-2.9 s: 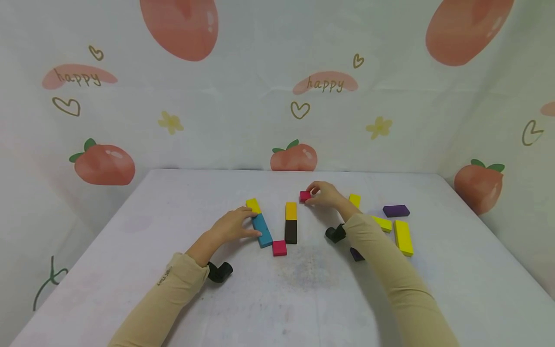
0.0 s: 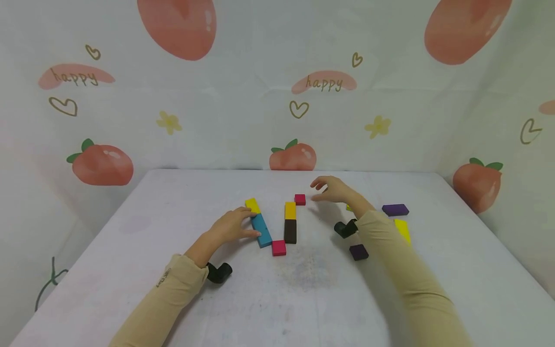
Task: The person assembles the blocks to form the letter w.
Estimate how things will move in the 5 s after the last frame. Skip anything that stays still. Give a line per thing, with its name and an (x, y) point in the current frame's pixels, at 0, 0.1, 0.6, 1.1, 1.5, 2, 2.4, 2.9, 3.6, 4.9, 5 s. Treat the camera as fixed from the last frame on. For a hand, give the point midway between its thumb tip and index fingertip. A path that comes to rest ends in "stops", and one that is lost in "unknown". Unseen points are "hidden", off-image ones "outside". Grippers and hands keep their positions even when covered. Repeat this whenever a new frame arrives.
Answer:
yellow rectangular block: (349, 208) (349, 208) (349, 208) (353, 201) (348, 200) (326, 206) (319, 211) (315, 211) stops
right hand: (309, 194) (316, 192) (347, 196) (350, 202) (345, 200) (325, 205) (316, 210) (312, 211) (310, 212) (347, 204) (354, 204)

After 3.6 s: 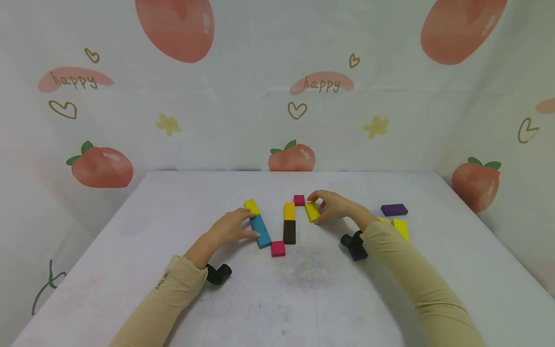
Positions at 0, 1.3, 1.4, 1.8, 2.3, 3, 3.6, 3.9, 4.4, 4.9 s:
yellow rectangular block: (383, 221) (383, 221) (383, 221) (383, 221) (374, 223) (351, 222) (331, 227) (325, 231) (320, 230) (320, 231)
right hand: (309, 212) (346, 204) (353, 204) (372, 218) (372, 222) (349, 223) (329, 225) (323, 228) (317, 228) (316, 227)

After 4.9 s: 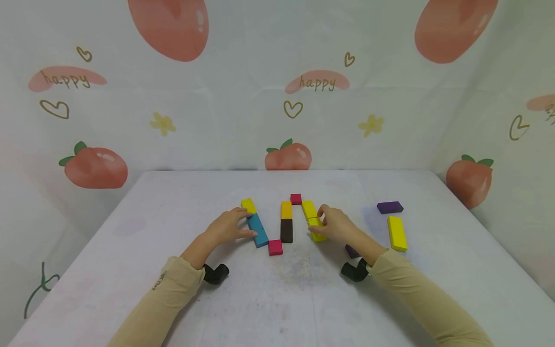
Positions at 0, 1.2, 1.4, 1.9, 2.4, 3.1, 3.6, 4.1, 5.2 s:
small purple square block: (352, 252) (352, 252) (352, 252) (352, 252) (352, 252) (352, 249) (340, 244) (334, 243) (333, 243)
right hand: (313, 225) (318, 229) (318, 229) (325, 226) (345, 242) (351, 253) (338, 247) (332, 246) (330, 246)

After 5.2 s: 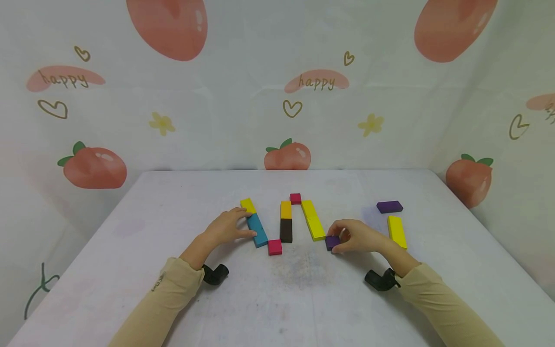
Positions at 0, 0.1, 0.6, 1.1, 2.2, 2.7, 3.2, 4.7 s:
long yellow block: (397, 232) (397, 232) (397, 232) (397, 232) (396, 231) (381, 225) (369, 223) (349, 224)
right hand: (330, 246) (330, 246) (355, 231) (387, 226) (393, 232) (378, 227) (365, 224) (344, 225)

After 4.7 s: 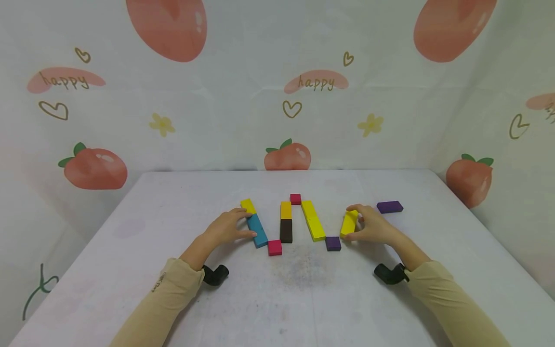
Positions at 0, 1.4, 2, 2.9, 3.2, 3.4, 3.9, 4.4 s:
right hand: (344, 225) (341, 226) (341, 227) (340, 227) (341, 227) (340, 228) (350, 219) (377, 204)

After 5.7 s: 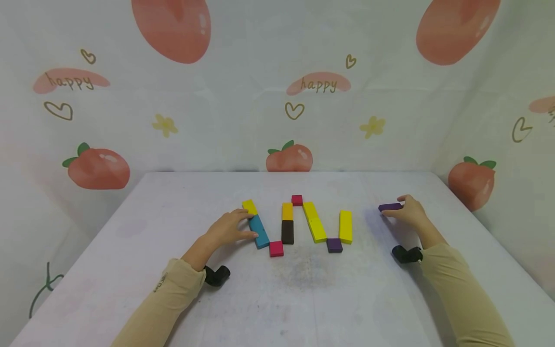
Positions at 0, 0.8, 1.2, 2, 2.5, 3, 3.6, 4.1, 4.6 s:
purple rectangular block: (391, 207) (379, 204) (371, 204) (359, 201) (354, 201) (350, 201) stops
right hand: (392, 207) (382, 203) (372, 203) (360, 200) unknown

